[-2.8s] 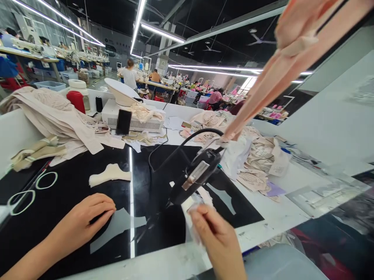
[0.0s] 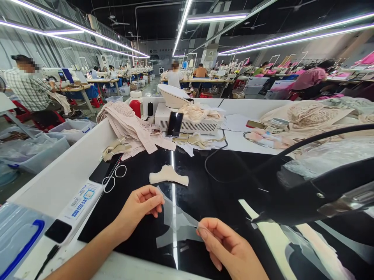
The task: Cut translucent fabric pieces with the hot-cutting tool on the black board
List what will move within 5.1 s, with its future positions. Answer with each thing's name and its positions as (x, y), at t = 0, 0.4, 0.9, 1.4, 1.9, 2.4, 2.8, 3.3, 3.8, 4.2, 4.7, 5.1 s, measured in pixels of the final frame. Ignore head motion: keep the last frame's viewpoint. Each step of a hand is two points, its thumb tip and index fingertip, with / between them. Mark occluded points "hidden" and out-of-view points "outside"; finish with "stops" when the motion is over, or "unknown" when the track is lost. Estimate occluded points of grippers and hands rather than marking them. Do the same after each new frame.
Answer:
translucent fabric piece: (177, 216) (178, 214) (179, 210) (179, 214) (178, 218) (171, 221) (162, 216) (180, 233) (179, 225) (180, 223) (180, 226) (179, 226)
left hand: (164, 196)/(161, 202) (165, 196)/(162, 200) (163, 196)/(158, 198) (164, 196)/(160, 202) (165, 195)/(158, 205) (163, 192)/(158, 200) (158, 200)/(156, 208) (172, 215)/(171, 222) (186, 229)/(176, 233) (179, 228)/(176, 224) (172, 230)/(170, 234) (174, 232)/(170, 239)
right hand: (198, 223)/(196, 232) (199, 221)/(198, 228) (201, 220)/(202, 226) (203, 221)/(201, 231) (206, 221)/(202, 239) unknown

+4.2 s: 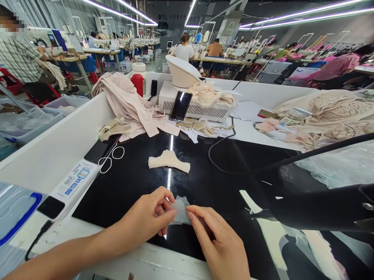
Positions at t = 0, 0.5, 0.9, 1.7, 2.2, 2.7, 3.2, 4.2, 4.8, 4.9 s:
black hot-cutting tool: (330, 210) (330, 210) (330, 210) (330, 210) (330, 210) (330, 210) (342, 202) (278, 191) (275, 192) (275, 191)
translucent fabric piece: (179, 210) (178, 212) (177, 212) (186, 222) stops
left hand: (176, 212)/(173, 208) (169, 212)/(166, 215) (170, 214)/(165, 220) (176, 212)/(170, 216) (183, 223)/(182, 215) (182, 226)/(178, 219) (183, 236)/(179, 227) (185, 237)/(179, 228) stops

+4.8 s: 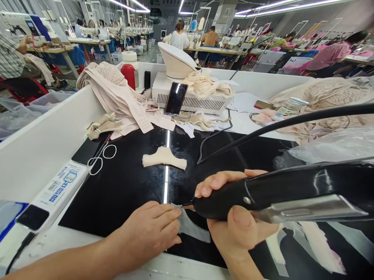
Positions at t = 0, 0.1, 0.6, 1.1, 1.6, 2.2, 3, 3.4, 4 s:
black hot-cutting tool: (283, 194) (283, 193) (284, 192) (272, 188) (267, 185) hidden hidden hidden hidden
left hand: (182, 238)/(176, 228) (182, 238)/(176, 227) (183, 237)/(176, 227) (182, 238)/(177, 226) (185, 241)/(179, 224) (185, 253)/(186, 227) (183, 248)/(187, 228) (189, 252)/(189, 230) (199, 254)/(200, 233)
right hand: (232, 199)/(248, 172) (229, 197)/(247, 172) (230, 193)/(247, 170) (220, 188)/(235, 169) (221, 190)/(236, 167) (325, 253)/(323, 214) (277, 238)/(302, 213) (279, 240)/(300, 222) (289, 244)/(313, 221)

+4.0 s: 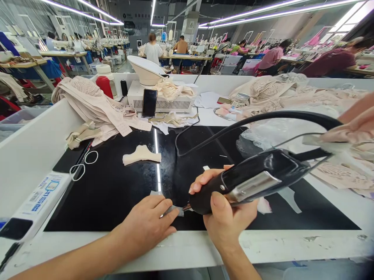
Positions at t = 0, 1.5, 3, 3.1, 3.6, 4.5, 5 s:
black hot-cutting tool: (245, 180) (253, 179) (175, 175) stops
translucent fabric piece: (162, 204) (164, 205) (139, 208) stops
translucent fabric piece: (162, 205) (164, 206) (139, 208) stops
left hand: (178, 228)/(178, 211) (163, 222)/(169, 209) (134, 210)/(138, 212) (133, 210)/(138, 209) (134, 210)/(135, 208) (134, 206)/(130, 213) (133, 206)/(132, 212)
right hand: (211, 187)/(224, 171) (212, 194)/(223, 166) (142, 195)/(156, 168) (143, 196)/(156, 168) (142, 194)/(154, 168) stops

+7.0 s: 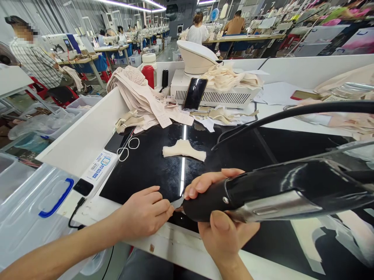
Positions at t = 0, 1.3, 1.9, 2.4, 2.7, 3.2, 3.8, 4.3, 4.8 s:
black hot-cutting tool: (271, 194) (265, 192) (264, 193) (281, 194) (313, 180) (296, 177) (272, 176) (261, 190) (262, 194)
translucent fabric piece: (177, 204) (177, 204) (177, 204) (177, 204) (194, 206) (191, 208) stops
translucent fabric piece: (177, 204) (177, 204) (177, 204) (177, 204) (194, 207) (191, 209) stops
left hand: (171, 211)/(171, 210) (171, 223)/(174, 217) (168, 209)/(173, 207) (167, 208)/(172, 210) (180, 208)/(190, 199) (177, 223)/(194, 197) (180, 225)/(195, 195) (179, 229)/(196, 197) (180, 225)/(191, 202)
right hand: (210, 197)/(226, 173) (207, 198)/(220, 172) (212, 208)/(220, 175) (221, 202)/(233, 169) (240, 185)/(252, 164) (232, 182)/(245, 159) (221, 177)/(233, 158) (223, 194)/(228, 172) (223, 202)/(230, 174)

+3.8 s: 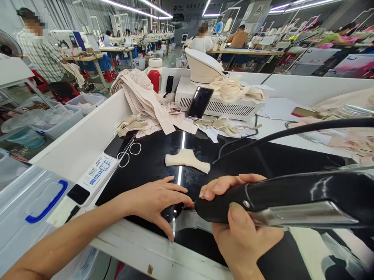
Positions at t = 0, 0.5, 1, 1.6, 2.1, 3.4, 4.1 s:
black hot-cutting tool: (286, 202) (277, 219) (276, 223) (340, 227) (333, 220) (303, 226) (291, 251)
translucent fabric piece: (188, 219) (188, 219) (188, 219) (182, 208) (180, 210) stops
translucent fabric piece: (188, 220) (188, 220) (188, 220) (182, 209) (180, 211) stops
left hand: (177, 239)/(194, 208) (176, 243)/(195, 209) (177, 239)/(190, 214) (170, 185)/(178, 189) (181, 208)/(187, 205) (179, 242)/(198, 209) (179, 241)/(194, 210)
right hand: (229, 196)/(241, 176) (233, 219)/(237, 193) (233, 228)/(238, 194) (283, 224)/(290, 191) (252, 212)/(267, 188) (234, 216)/(247, 192) (251, 251)/(251, 215)

